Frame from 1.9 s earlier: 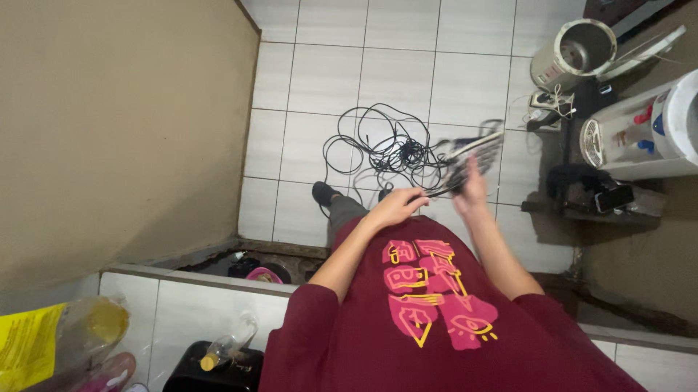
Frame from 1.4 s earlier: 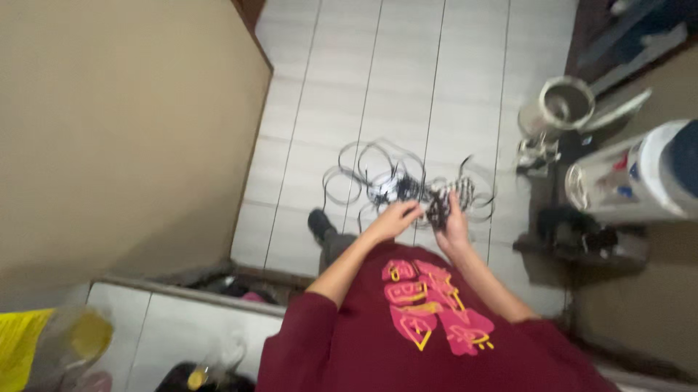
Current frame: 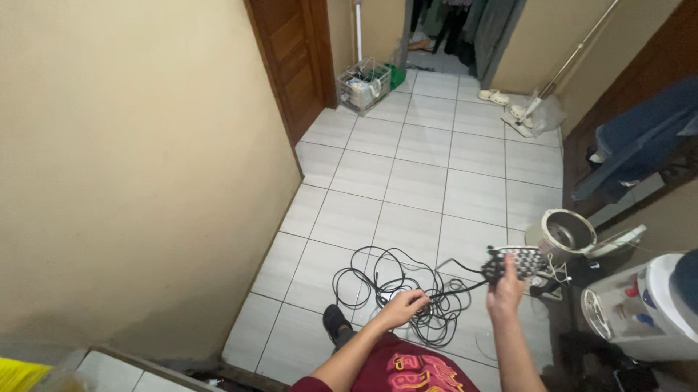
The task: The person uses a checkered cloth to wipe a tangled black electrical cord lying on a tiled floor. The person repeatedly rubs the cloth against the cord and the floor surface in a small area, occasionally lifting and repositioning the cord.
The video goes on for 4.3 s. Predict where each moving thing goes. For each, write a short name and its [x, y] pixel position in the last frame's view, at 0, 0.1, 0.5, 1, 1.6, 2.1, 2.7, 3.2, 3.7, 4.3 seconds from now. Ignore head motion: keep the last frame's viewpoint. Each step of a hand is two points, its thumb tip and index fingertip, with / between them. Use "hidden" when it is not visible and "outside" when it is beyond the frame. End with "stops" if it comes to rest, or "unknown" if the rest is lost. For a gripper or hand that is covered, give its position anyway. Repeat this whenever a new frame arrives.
black-and-white checkered cloth: [515, 264] [489, 266] [528, 268] [490, 266] [510, 276] [553, 268] [493, 282] [512, 281] [553, 301] [543, 278]
tangled black electrical cord: [414, 294] [410, 291] [418, 288] [410, 284] [419, 285] [418, 279] [412, 281] [417, 277] [413, 275] [421, 277]
left hand: [428, 299]/[424, 305] [436, 299]/[433, 303] [430, 302]/[428, 306] [444, 305]/[444, 310] [428, 301]/[428, 304] [433, 295]/[435, 302] [441, 308]/[442, 314] [442, 310]/[445, 313] [445, 312]/[448, 313] [432, 302]/[433, 306]
right hand: [502, 255]/[500, 254] [476, 267]/[474, 265] [521, 260]/[515, 258] [490, 264]/[486, 260] [514, 267]/[507, 266] [560, 263]/[548, 257] [494, 276]/[488, 275] [512, 277]/[507, 275] [555, 293]/[546, 291] [536, 273]/[527, 271]

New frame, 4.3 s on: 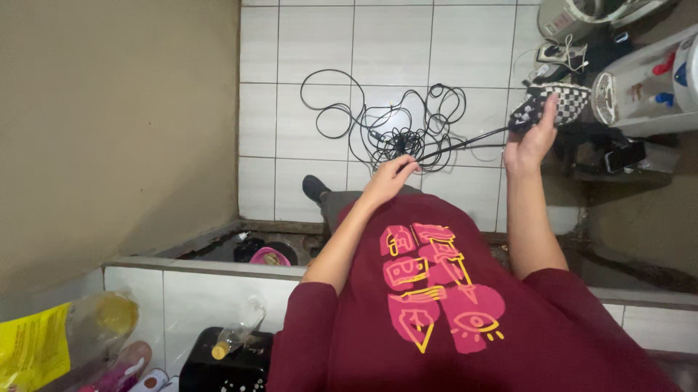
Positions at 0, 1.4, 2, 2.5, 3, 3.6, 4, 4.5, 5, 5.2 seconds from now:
black-and-white checkered cloth: [551, 107] [450, 136] [473, 124] [535, 109] [479, 115] [488, 117] [490, 114] [550, 119] [503, 112] [508, 110]
tangled black electrical cord: [401, 139] [392, 139] [391, 144] [396, 145] [400, 135] [406, 136] [416, 132] [411, 142] stops
left hand: [417, 166]/[419, 167] [428, 168]/[427, 170] [426, 162]/[428, 166] [423, 170]/[426, 176] [421, 159]/[424, 164] [419, 166]/[418, 170] [442, 158]/[440, 161] [417, 161]/[418, 168] [418, 163]/[420, 169] [417, 157]/[417, 163]
right hand: [543, 101]/[532, 99] [452, 140]/[449, 137] [456, 130]/[453, 129] [524, 101]/[514, 99] [478, 119]/[478, 113] [484, 123]/[482, 120] [478, 127]/[479, 120] [535, 108]/[530, 109] [489, 114]/[483, 111] [492, 111]/[487, 109]

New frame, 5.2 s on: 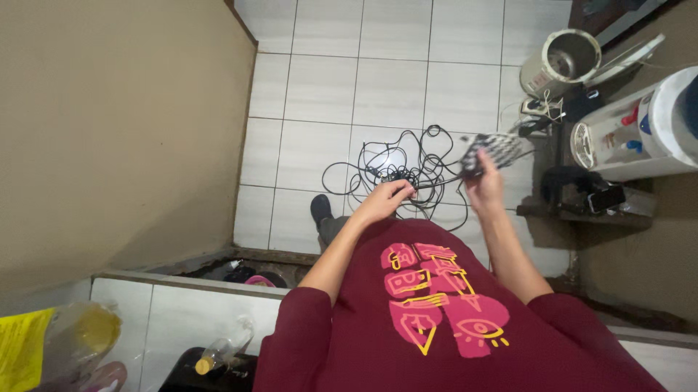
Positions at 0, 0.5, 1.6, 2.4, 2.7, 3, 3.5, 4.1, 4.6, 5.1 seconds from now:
black-and-white checkered cloth: [493, 151] [514, 142] [511, 126] [439, 149] [527, 125] [460, 143] [459, 146] [491, 137] [502, 128] [516, 132]
tangled black electrical cord: [401, 174] [412, 187] [411, 198] [419, 200] [418, 195] [415, 200] stops
left hand: [412, 189]/[412, 196] [409, 188]/[409, 193] [400, 175]/[403, 183] [422, 181]/[423, 188] [411, 177]/[412, 186] [419, 181]/[419, 188] [419, 184]/[419, 192] [410, 183]/[412, 190] stops
right hand: [479, 151]/[474, 151] [500, 141]/[493, 137] [493, 117]/[486, 120] [435, 151]/[429, 153] [504, 117]/[496, 118] [454, 141]/[448, 146] [451, 146]/[444, 149] [479, 133]/[471, 134] [485, 127]/[477, 128] [500, 125]/[490, 128]

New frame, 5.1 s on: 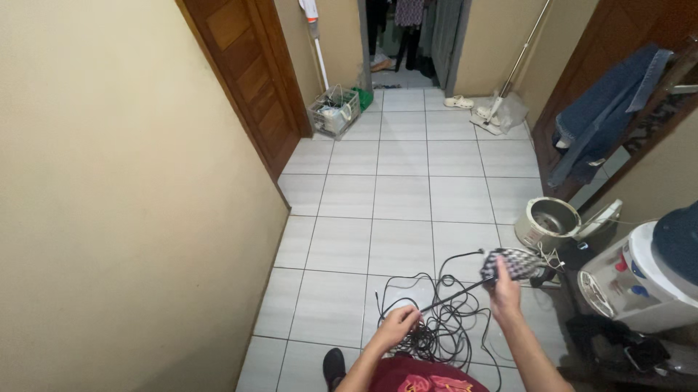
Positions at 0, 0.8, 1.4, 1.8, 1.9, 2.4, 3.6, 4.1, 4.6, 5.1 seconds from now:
black-and-white checkered cloth: [509, 266] [455, 284] [459, 287] [451, 291] [463, 286] [469, 280] [477, 270] [502, 272] [516, 263] [514, 275]
tangled black electrical cord: [429, 329] [423, 309] [422, 311] [419, 313] [420, 314] [418, 305] [422, 323] [426, 330] [425, 326] [427, 320]
right hand: [494, 259]/[487, 262] [451, 288]/[450, 288] [469, 280]/[462, 281] [453, 292]/[450, 289] [466, 282]/[460, 283] [467, 278]/[464, 277] [464, 272]/[458, 275] [488, 266]/[483, 267] [501, 254]/[494, 257] [500, 266]/[493, 271]

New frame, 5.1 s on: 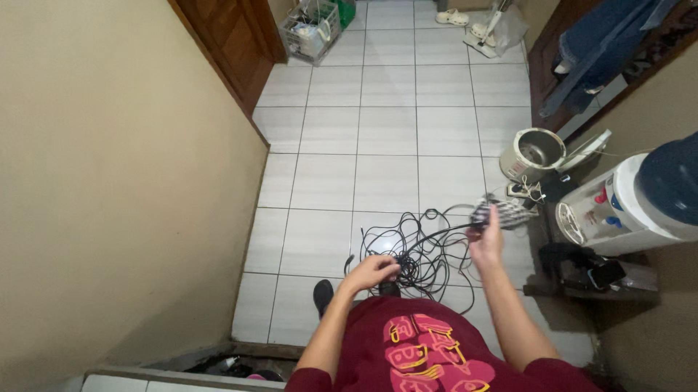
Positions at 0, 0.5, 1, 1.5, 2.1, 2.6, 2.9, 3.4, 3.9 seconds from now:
black-and-white checkered cloth: [501, 215] [497, 211] [509, 212] [498, 215] [484, 221] [441, 225] [482, 232] [454, 224] [427, 220]
tangled black electrical cord: [412, 262] [415, 255] [417, 252] [418, 249] [420, 250] [424, 251] [421, 256] [407, 259] [411, 267]
left hand: [401, 264]/[398, 271] [401, 262]/[403, 264] [403, 261]/[406, 269] [401, 267]/[401, 276] [399, 271]/[397, 277] [424, 263]/[420, 270] [419, 277]/[421, 270] [425, 279]/[426, 283] [414, 240]/[410, 245]
right hand: [487, 206]/[480, 211] [485, 205]/[477, 208] [499, 202]/[489, 209] [493, 201]/[485, 209] [479, 209]/[474, 215] [443, 219]/[439, 222] [478, 216]/[473, 222] [453, 215]/[449, 216] [422, 222]/[418, 226]

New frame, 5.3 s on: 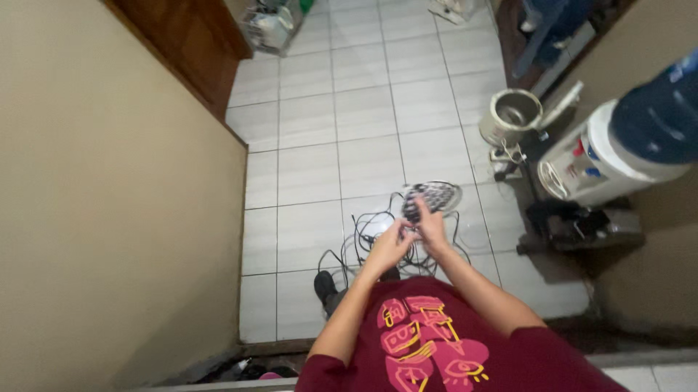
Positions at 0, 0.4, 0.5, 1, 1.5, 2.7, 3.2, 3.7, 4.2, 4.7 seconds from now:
black-and-white checkered cloth: [430, 199] [432, 207] [442, 203] [424, 213] [421, 208] [454, 177] [428, 198] [390, 198] [452, 189] [438, 202]
tangled black electrical cord: [393, 242] [413, 234] [415, 233] [420, 234] [401, 246] [392, 248] [374, 252] [387, 261] [383, 242] [399, 238]
left hand: [414, 237]/[406, 226] [411, 238]/[411, 249] [410, 241]/[410, 252] [416, 239]/[417, 249] [419, 237]/[420, 245] [396, 247]/[398, 249] [416, 252]/[416, 251] [377, 222]/[380, 227] [403, 256]/[402, 262] [420, 257]/[415, 264]
right hand: [422, 199]/[416, 201] [426, 206]/[421, 208] [440, 200]/[434, 203] [423, 213]/[420, 211] [426, 207]/[422, 213] [450, 168]/[443, 171] [422, 182]/[415, 190] [383, 203]/[380, 208] [450, 171]/[444, 174] [443, 191]/[437, 196]

